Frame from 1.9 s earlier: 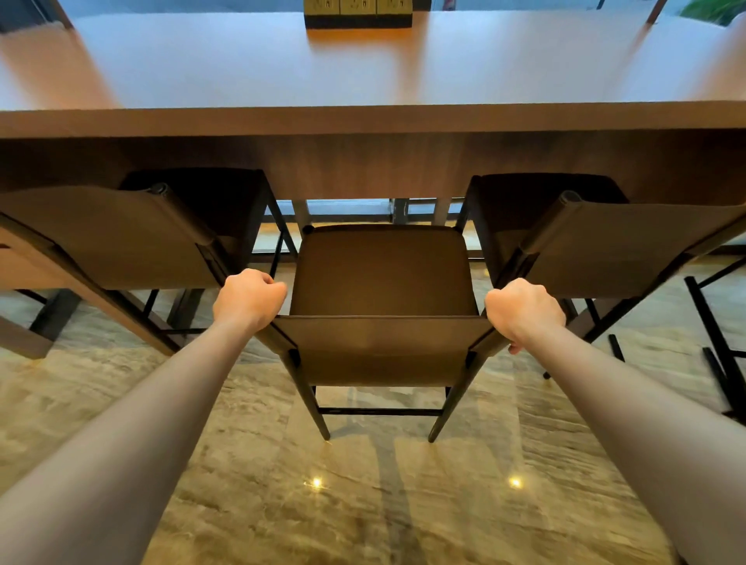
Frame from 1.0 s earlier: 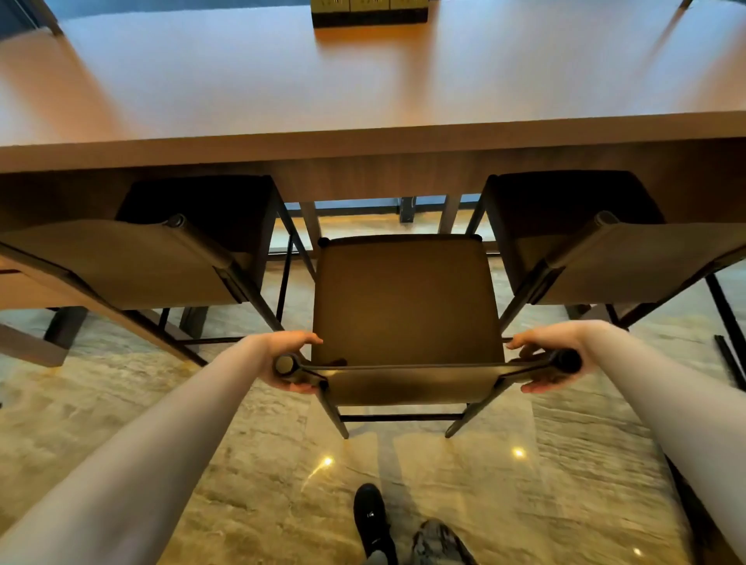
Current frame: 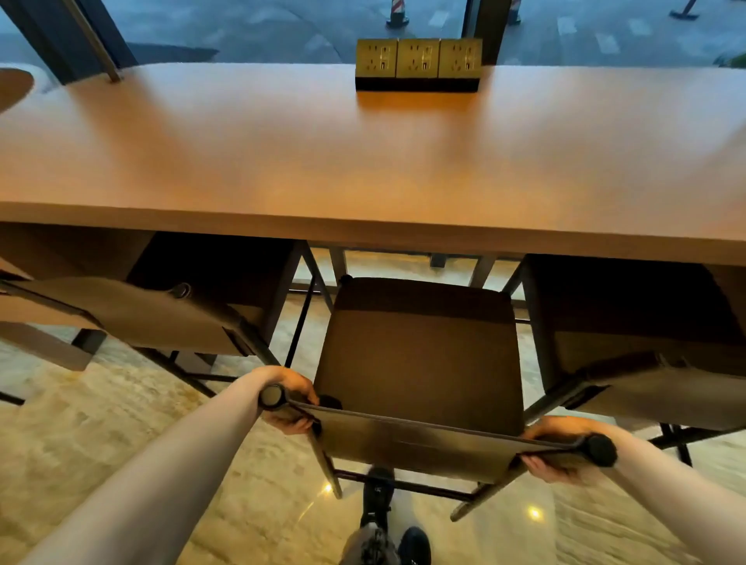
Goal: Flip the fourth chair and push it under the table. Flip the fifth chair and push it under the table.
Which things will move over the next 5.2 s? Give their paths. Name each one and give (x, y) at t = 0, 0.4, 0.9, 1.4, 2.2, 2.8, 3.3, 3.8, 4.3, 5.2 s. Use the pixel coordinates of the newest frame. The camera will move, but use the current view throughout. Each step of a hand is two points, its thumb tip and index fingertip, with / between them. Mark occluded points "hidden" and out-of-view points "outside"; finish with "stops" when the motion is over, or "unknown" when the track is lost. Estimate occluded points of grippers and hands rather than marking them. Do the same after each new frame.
brown leather bar chair with black legs: (415, 381) (417, 345) (413, 328) (411, 319) (404, 336) (404, 330) stops

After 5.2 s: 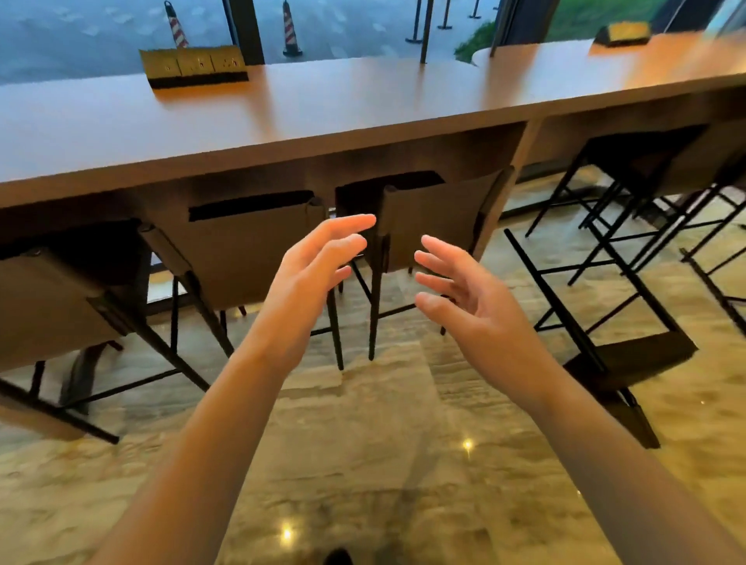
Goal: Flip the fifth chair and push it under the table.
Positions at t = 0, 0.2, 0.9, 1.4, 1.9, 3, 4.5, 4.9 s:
left hand: (374, 236)/(392, 214) (532, 256)/(543, 237) outside outside outside outside (652, 410)/(646, 409) (592, 424)/(582, 420)
right hand: (429, 293)/(436, 233) (571, 329)/(571, 271) outside outside outside outside (677, 412)/(672, 406) (651, 417)/(649, 408)

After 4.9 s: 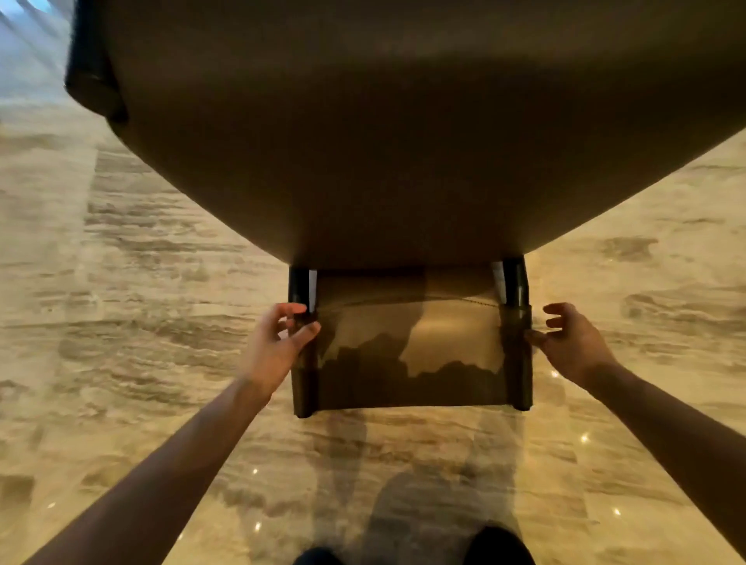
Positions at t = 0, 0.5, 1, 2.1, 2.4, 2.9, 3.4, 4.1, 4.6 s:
brown leather bar chair with black legs: (408, 175) (403, 203) (401, 197) (413, 177) outside hidden hidden hidden hidden
left hand: (315, 322)/(306, 307) (315, 350)/(301, 343) (312, 355)/(309, 343) (299, 350)/(296, 345) (255, 346)/(250, 343) unknown
right hand: (525, 332)/(541, 310) (502, 359)/(515, 355) (504, 353)/(514, 353) (527, 352)/(528, 359) (620, 352)/(614, 375) unknown

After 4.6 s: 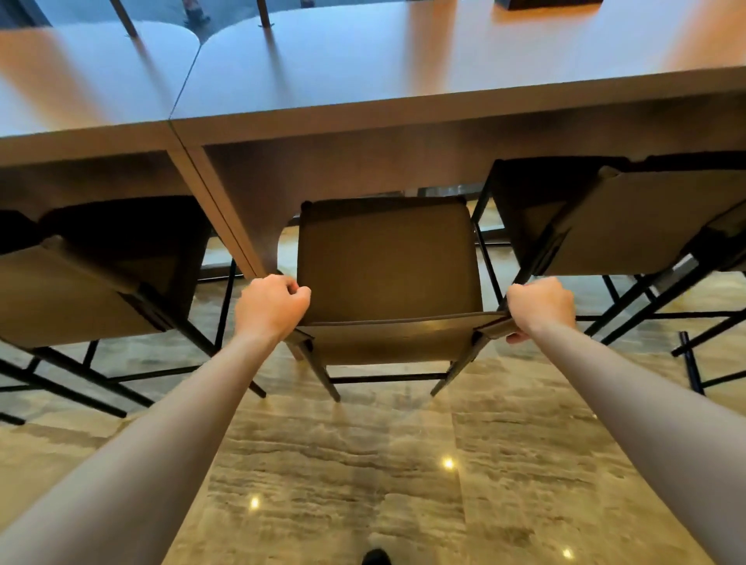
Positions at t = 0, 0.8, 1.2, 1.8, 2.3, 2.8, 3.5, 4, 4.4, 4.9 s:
brown leather bar chair with black legs: (389, 291) (387, 251) (386, 246) (387, 246) (387, 246) (382, 244) (385, 246) (382, 233) stops
left hand: (303, 286)/(302, 307) (306, 227)/(304, 244) (306, 219)/(304, 236) (305, 221)/(302, 237) (305, 228)/(299, 242) (310, 256)/(301, 277) (315, 262)/(311, 269) (311, 241)/(310, 253) (310, 233)/(308, 239) (310, 231)/(309, 229)
right hand: (520, 300)/(513, 310) (494, 229)/(492, 241) (494, 223)/(491, 233) (487, 225)/(490, 240) (478, 241)/(482, 261) (470, 252)/(486, 270) (460, 264)/(469, 271) (458, 231)/(460, 241) (452, 209)/(454, 218) (452, 213)/(455, 220)

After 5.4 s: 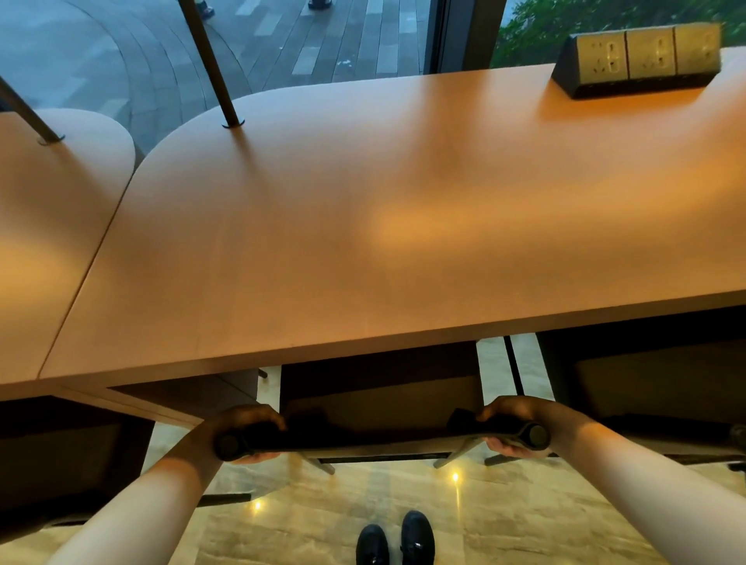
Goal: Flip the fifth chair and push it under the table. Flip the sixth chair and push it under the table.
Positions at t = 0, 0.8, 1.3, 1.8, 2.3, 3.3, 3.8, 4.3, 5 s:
left hand: (285, 432)/(281, 434) (290, 434)/(291, 437) (290, 410)/(287, 423) (284, 404)/(298, 401) (390, 379)/(415, 375) unknown
right hand: (482, 428)/(487, 435) (486, 429)/(490, 437) (460, 397)/(474, 382) (418, 411)/(414, 401) (672, 456)/(633, 407) unknown

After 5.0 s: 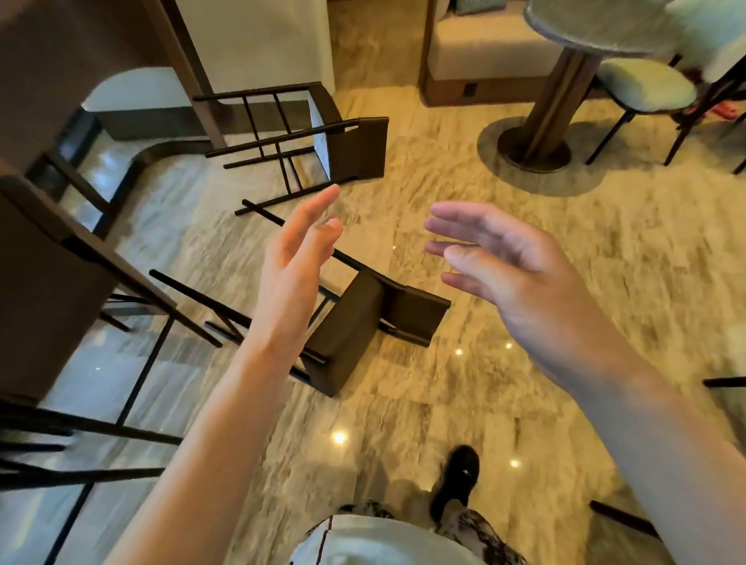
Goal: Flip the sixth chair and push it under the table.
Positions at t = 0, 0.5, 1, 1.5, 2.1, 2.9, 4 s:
left hand: (335, 223)/(343, 184) (474, 171)/(469, 145) (429, 130)/(416, 117) (365, 106)/(350, 98) (400, 124)/(382, 125) (502, 257)/(488, 249) (436, 318)/(438, 313)
right hand: (448, 248)/(428, 213) (566, 161)/(546, 141) (477, 98)/(458, 89) (395, 68)/(379, 63) (392, 92)/(385, 91) (453, 180)/(446, 186) (430, 298)/(420, 316)

